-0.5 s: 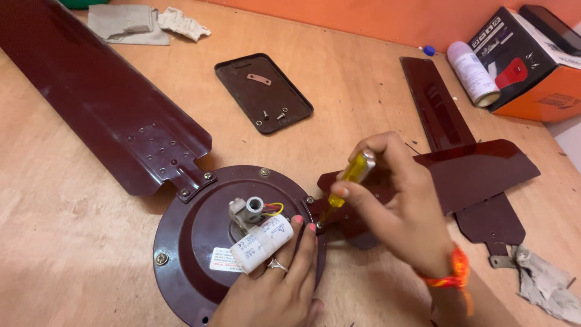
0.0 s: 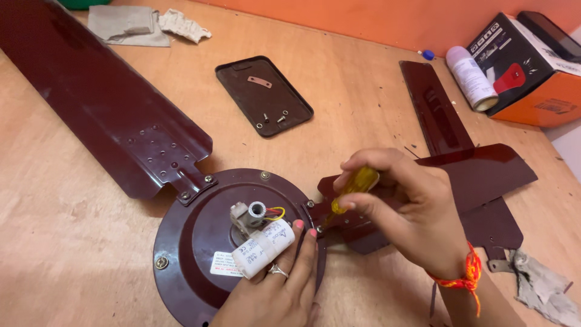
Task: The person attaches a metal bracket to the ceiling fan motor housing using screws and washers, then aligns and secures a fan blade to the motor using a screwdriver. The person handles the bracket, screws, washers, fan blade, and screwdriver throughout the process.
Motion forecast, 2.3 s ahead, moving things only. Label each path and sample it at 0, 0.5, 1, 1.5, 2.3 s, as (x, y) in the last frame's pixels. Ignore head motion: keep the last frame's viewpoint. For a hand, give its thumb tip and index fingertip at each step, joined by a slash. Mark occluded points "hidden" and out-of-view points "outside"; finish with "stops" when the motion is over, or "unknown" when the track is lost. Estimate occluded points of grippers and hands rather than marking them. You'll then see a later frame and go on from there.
yellow-handled screwdriver: (350, 193) (352, 190) (344, 189) (350, 188) (360, 153)
right hand: (350, 197)/(350, 166) (347, 189)/(355, 154) (357, 185)/(345, 164) (355, 180)/(357, 156) (378, 143)/(380, 115)

